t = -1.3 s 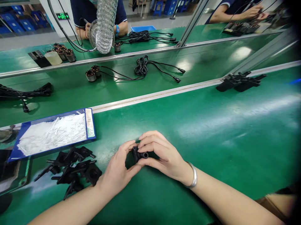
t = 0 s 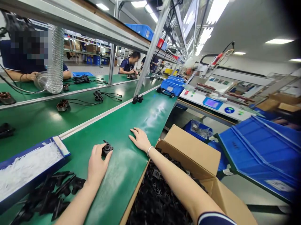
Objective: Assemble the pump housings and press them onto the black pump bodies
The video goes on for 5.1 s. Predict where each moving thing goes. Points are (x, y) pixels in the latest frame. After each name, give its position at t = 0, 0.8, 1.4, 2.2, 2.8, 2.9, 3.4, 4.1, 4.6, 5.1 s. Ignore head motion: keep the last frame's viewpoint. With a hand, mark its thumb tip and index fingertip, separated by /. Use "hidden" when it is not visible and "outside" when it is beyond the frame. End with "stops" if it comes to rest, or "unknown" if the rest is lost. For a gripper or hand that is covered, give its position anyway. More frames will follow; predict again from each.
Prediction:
black pump body with white impeller: (106, 151) (131, 124) (127, 113) (128, 115) (128, 116) (128, 116) stops
black pump housing cover with spout: (108, 148) (132, 123) (128, 111) stops
assembled black pump: (141, 99) (141, 99) (141, 99) (146, 99) (150, 97) (150, 97) (146, 98) (143, 95) stops
left hand: (110, 149)/(107, 145) (133, 124)/(130, 121) (130, 112)/(126, 111) (131, 114)/(127, 114) (131, 115)/(126, 115) (131, 114)/(127, 115) (131, 114)/(127, 113) stops
right hand: (130, 135)/(131, 130) (141, 110)/(145, 108) (146, 98)/(149, 96) (143, 100)/(146, 96) (152, 96)/(149, 97) (152, 97)/(148, 97) (144, 99)/(147, 95) (137, 102)/(139, 98) (139, 98)/(142, 96) (145, 102)/(146, 99)

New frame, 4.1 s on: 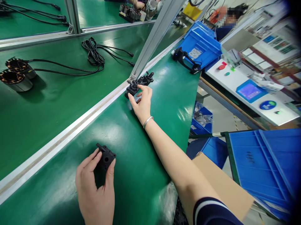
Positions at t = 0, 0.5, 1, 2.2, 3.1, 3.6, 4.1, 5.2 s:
assembled black pump: (139, 84) (141, 83) (135, 89) (148, 92) (142, 85) stops
assembled black pump: (132, 90) (127, 95) (127, 95) (127, 95) (127, 95) (127, 95) (127, 95) (129, 96)
right hand: (130, 95)/(136, 86) (135, 84)/(144, 80) (149, 96)/(153, 88) (156, 89)/(153, 91) (141, 87)/(148, 83) unknown

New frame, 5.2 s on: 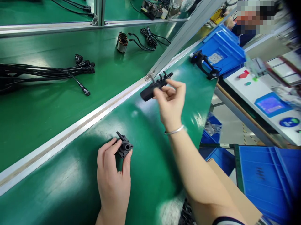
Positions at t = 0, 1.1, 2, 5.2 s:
black pump body with white impeller: (123, 151) (124, 152) (150, 92) hidden
black pump housing cover with spout: (125, 147) (127, 146) (154, 87) hidden
assembled black pump: (150, 91) (158, 85) (158, 85) hidden
left hand: (129, 151)/(122, 143) (126, 152)/(111, 137) (126, 151)/(117, 139) unknown
right hand: (154, 92)/(160, 85) (120, 165)/(131, 144) (148, 88)/(158, 85) unknown

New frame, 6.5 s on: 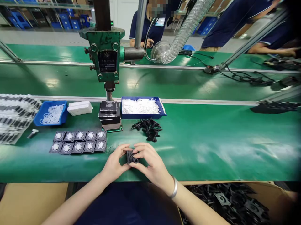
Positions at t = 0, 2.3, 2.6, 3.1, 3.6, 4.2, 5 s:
black pump body with white impeller: (129, 157) (104, 102) (105, 102) (105, 103) (155, 129) (207, 123) (206, 124)
black pump housing cover with spout: (133, 157) (105, 97) (106, 97) (106, 99) (160, 127) (213, 119) (211, 122)
press lever with red ball knob: (140, 22) (204, 4) (186, 22) outside outside stops
left hand: (132, 163)/(130, 146) (109, 104)/(106, 96) (108, 104)/(105, 96) (110, 107)/(105, 99) (160, 133)/(160, 120) (172, 154)/(186, 148) (99, 150)/(105, 135)

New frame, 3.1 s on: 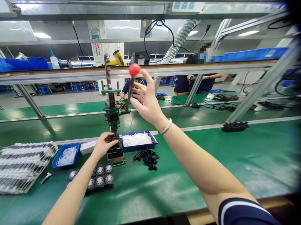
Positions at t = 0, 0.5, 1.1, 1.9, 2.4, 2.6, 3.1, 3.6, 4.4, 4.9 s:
black pump body with white impeller: (114, 139) (151, 155) (194, 149) (190, 149) stops
black pump housing cover with spout: (115, 136) (153, 152) (195, 145) (192, 146) stops
black pump body with white impeller: (109, 179) (109, 179) (109, 179) (110, 179) (118, 185) (134, 192) (135, 192) (135, 189) (113, 142) (114, 138)
black pump housing cover with spout: hidden hidden hidden (149, 181) (149, 181) (147, 179) (135, 174) (135, 177) (112, 138) (113, 134)
press lever with red ball knob: (131, 88) (126, 87) (126, 87) (126, 87) (126, 87) (126, 87) (126, 87) (126, 87) (126, 87) (141, 108)
left hand: (118, 140)/(114, 136) (154, 156)/(151, 146) (175, 182)/(183, 172) (110, 184)/(115, 166) (121, 190)/(122, 175) (137, 200)/(134, 178) (141, 199)/(135, 180) (140, 199)/(136, 181) (117, 144)/(114, 138) (118, 139)/(115, 134)
right hand: (133, 99)/(142, 74) (151, 160)/(155, 153) (192, 145)/(197, 146) (148, 176)/(150, 179) (149, 186)/(147, 183) (147, 185)/(146, 182) (138, 191)/(137, 186) (137, 193)/(137, 188) (131, 118)/(132, 111) (132, 107)/(152, 91)

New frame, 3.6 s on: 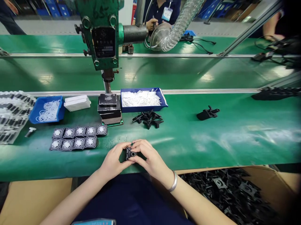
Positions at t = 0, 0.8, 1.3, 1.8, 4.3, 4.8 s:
black pump body with white impeller: (128, 154) (98, 102) (101, 96) (100, 93) (256, 88) (262, 86)
black pump housing cover with spout: (132, 153) (81, 96) (89, 87) (93, 85) (264, 84) (270, 82)
press lever with red ball knob: (140, 11) (140, 11) outside outside hidden hidden
left hand: (133, 160)/(131, 145) (107, 106)/(102, 95) (110, 97)/(105, 89) (108, 95)/(103, 89) unknown
right hand: (130, 159)/(132, 155) (143, 39)/(150, 11) unknown

